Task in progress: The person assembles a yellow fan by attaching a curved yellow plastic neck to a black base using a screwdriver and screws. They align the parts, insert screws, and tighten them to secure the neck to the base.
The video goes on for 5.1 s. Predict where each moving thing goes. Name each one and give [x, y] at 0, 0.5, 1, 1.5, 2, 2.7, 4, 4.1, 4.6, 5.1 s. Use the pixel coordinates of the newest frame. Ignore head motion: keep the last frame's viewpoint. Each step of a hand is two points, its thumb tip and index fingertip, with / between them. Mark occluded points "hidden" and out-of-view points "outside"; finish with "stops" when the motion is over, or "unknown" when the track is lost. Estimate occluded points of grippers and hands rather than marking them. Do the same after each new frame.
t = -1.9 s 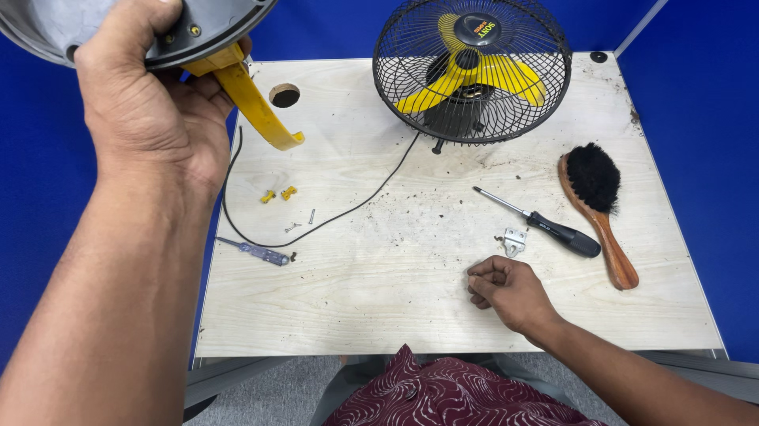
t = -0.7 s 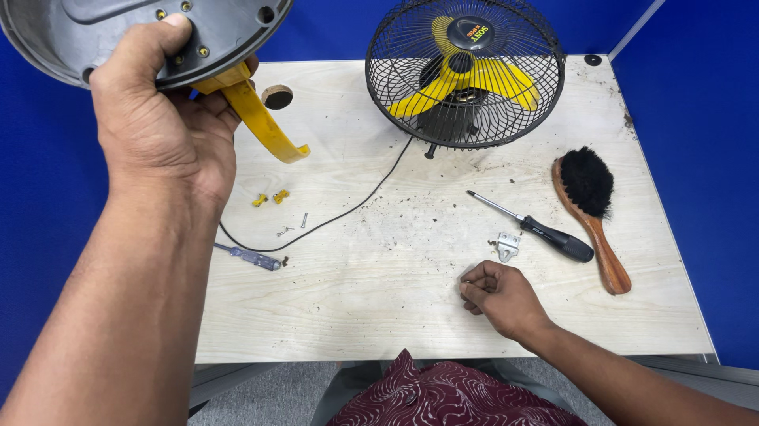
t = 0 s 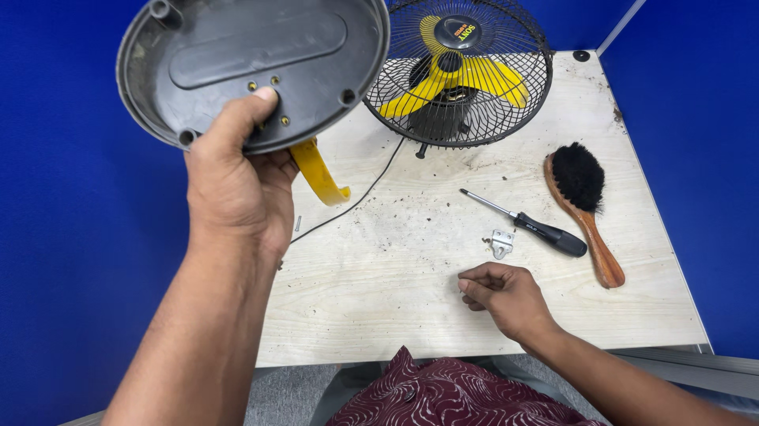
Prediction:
black oval fan base with curved yellow neck: [254, 57] [312, 114] [352, 136] [374, 143] [374, 143] [370, 143] [359, 161] [365, 161] [368, 162] [329, 174]
small silver screw: hidden [443, 234] [413, 160] [395, 161] [392, 172] [394, 176] [380, 186] [382, 190] [389, 190] [345, 188]
left hand: [261, 97]/[267, 100] [319, 150]/[302, 123] [360, 173]/[322, 148] [384, 183]/[368, 159] [390, 184]/[385, 168] [385, 186]/[372, 175] [376, 198]/[361, 190] [378, 200]/[360, 193] [383, 201]/[369, 200] [337, 205]/[310, 185]
right hand: [462, 285]/[460, 283] [450, 228]/[452, 221] [429, 170]/[435, 143] [412, 167]/[412, 145] [406, 181]/[402, 167] [403, 188]/[408, 170] [392, 204]/[385, 170] [391, 203]/[387, 181] [394, 198]/[403, 186] [541, 224]/[547, 201]

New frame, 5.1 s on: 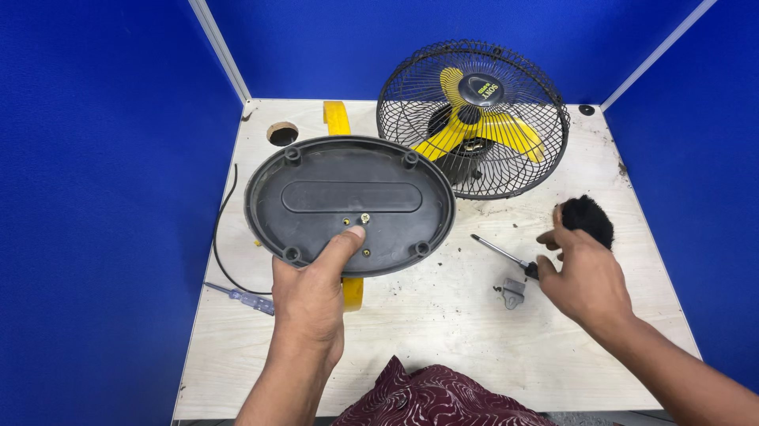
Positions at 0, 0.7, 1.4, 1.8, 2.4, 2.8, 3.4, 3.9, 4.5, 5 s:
black oval fan base with curved yellow neck: [350, 205] [338, 196] [315, 189] [322, 189] [335, 192] [344, 195] [344, 195] [343, 203] [343, 201] [331, 196]
black-handled screwdriver: [530, 269] [523, 256] [553, 219] [532, 167] [496, 163] [492, 167] [492, 153] [482, 174] [471, 181] [461, 185]
small silver screw: [364, 219] [353, 209] [334, 202] [341, 203] [354, 209] [365, 214] [363, 214] [359, 222] [361, 220] [350, 214]
left hand: [359, 235]/[329, 213] [346, 225]/[312, 196] [332, 218]/[291, 191] [338, 220]/[295, 196] [348, 224]/[319, 202] [355, 225]/[311, 218] [357, 224]/[315, 216] [352, 230]/[315, 221] [353, 230]/[316, 221] [341, 226]/[313, 219]
right hand: [539, 260]/[544, 239] [524, 276]/[538, 258] [573, 246]/[587, 222] [567, 156]/[634, 82] [521, 163]/[588, 66] [518, 175]/[573, 64] [529, 126]/[558, 57] [499, 175]/[529, 117] [488, 174]/[526, 122] [464, 199]/[503, 138]

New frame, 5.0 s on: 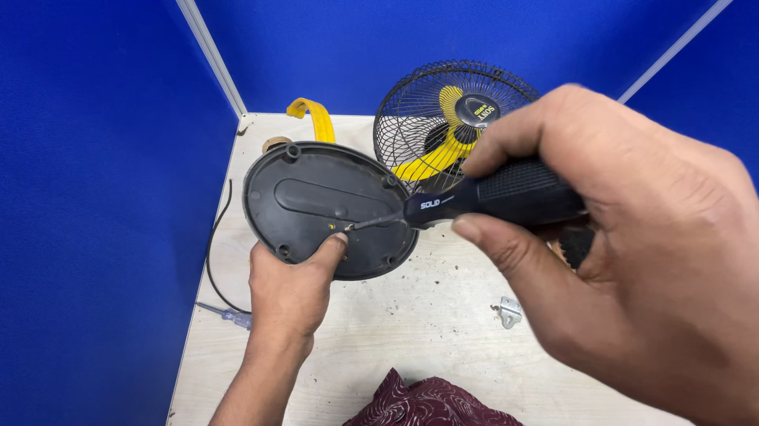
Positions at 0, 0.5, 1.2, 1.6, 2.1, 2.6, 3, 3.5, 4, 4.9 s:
black-handled screwdriver: [457, 202] [464, 190] [462, 200] [471, 187] [465, 204] [472, 195] [457, 209] [475, 197] [460, 207] [459, 202]
left hand: [340, 240]/[313, 232] [345, 239]/[310, 231] [350, 236]/[317, 227] [348, 237]/[315, 229] [352, 237]/[318, 231] [355, 235]/[319, 229] [350, 243]/[329, 233] [352, 241]/[329, 231] [347, 239]/[326, 232] [349, 235]/[329, 229]
right hand: [459, 216]/[497, 158] [479, 189]/[523, 127] [477, 199]/[503, 144] [484, 192]/[509, 135] [472, 196]/[497, 136] [474, 196]/[497, 142] [499, 199]/[537, 168] [487, 205]/[521, 129] [483, 198]/[520, 143] [482, 205]/[512, 150]

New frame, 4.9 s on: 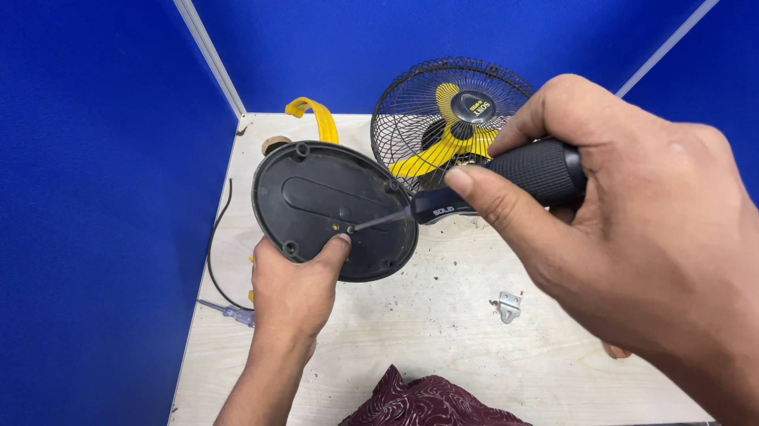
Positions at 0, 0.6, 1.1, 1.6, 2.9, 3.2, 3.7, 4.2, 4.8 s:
black oval fan base with curved yellow neck: [336, 211] [329, 206] [329, 209] [332, 201] [335, 203] [334, 208] [339, 214] [336, 189] [336, 172]
black-handled screwdriver: [451, 201] [451, 185] [452, 190] [467, 181] [459, 185] [462, 199] [461, 210] [470, 177] [483, 154]
small silver screw: [352, 228] [347, 225] [347, 227] [345, 221] [349, 223] [348, 227] [351, 234] [350, 209] [355, 191]
left hand: [345, 236]/[325, 230] [338, 239]/[319, 229] [340, 239]/[323, 232] [334, 239]/[320, 226] [342, 244]/[320, 224] [342, 246]/[324, 224] [346, 249]/[328, 228] [314, 197]/[320, 205] [348, 221]/[328, 196]
right hand: [474, 204]/[502, 149] [465, 182]/[502, 137] [481, 182]/[515, 140] [496, 184]/[524, 105] [474, 186]/[517, 159] [471, 205]/[507, 164] [498, 203]/[537, 173] [506, 192]/[523, 129] [525, 175]/[559, 86]

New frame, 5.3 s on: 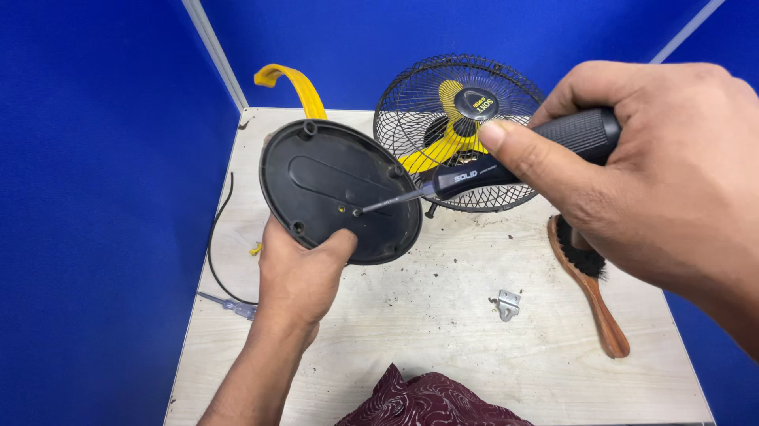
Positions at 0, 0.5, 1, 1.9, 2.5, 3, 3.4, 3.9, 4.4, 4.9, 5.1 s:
black oval fan base with curved yellow neck: [340, 192] [338, 198] [339, 192] [339, 193] [341, 193] [335, 184] [346, 149] [399, 185] [394, 151] [396, 153] [393, 159]
black-handled screwdriver: [477, 175] [467, 182] [468, 197] [472, 211] [471, 219] [517, 193] [499, 148] [531, 116] [530, 115] [533, 110] [529, 116]
small silver screw: [357, 212] [353, 217] [355, 213] [352, 215] [352, 217] [348, 207] [361, 170] [428, 195] [417, 167] [420, 169] [417, 176]
left hand: [347, 235]/[334, 204] [347, 243]/[330, 210] [349, 236]/[332, 201] [347, 235]/[329, 192] [345, 235]/[328, 193] [340, 225]/[320, 192] [346, 189]/[339, 159] [420, 289]/[417, 224] [419, 228]/[414, 195] [387, 205]/[407, 165] [346, 174]/[400, 166]
right hand: [505, 155]/[536, 140] [480, 175]/[516, 134] [492, 194]/[537, 169] [504, 237]/[532, 225] [497, 227]/[525, 235] [531, 204]/[548, 197] [519, 177]/[514, 192] [506, 163]/[509, 159] [507, 161]/[515, 160] [506, 163]/[511, 158] [499, 167]/[504, 158]

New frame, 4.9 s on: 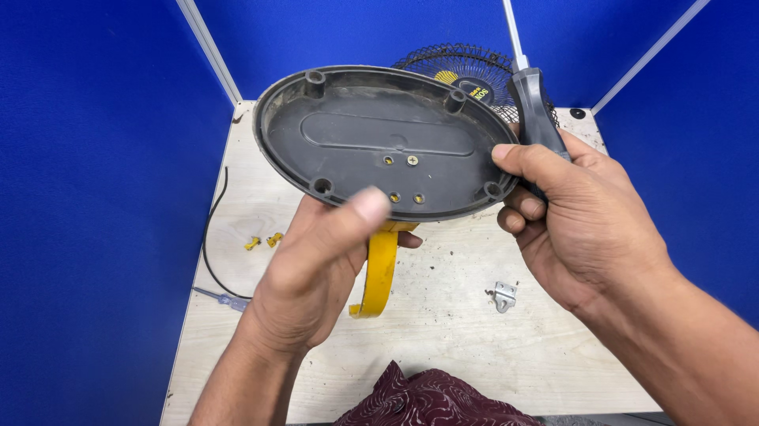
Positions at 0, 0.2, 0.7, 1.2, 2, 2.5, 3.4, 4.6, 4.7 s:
black oval fan base with curved yellow neck: [387, 143] [384, 150] [369, 152] [281, 141] [297, 150] [356, 192] [364, 152] [341, 269] [348, 281]
black-handled screwdriver: [530, 97] [525, 103] [505, 116] [520, 210] [496, 220] [522, 219] [518, 134] [495, 283] [495, 287]
small silver screw: [413, 160] [409, 167] [393, 169] [320, 161] [334, 176] [372, 219] hidden [357, 292] [364, 302]
left hand: [375, 198]/[398, 156] [334, 166]/[391, 157] [347, 191]/[386, 191] [283, 184]/[293, 159] [314, 200]/[302, 175] [355, 237]/[356, 211] [326, 148]/[319, 140] [341, 311]/[334, 294] [347, 320]/[338, 299]
right hand: [502, 153]/[507, 148] [495, 157]/[500, 148] [487, 151]/[481, 155] [519, 241]/[516, 228] [518, 253]/[523, 211] [564, 232]/[554, 194] [608, 133]/[586, 154] [539, 279]/[538, 246] [538, 270]/[534, 246]

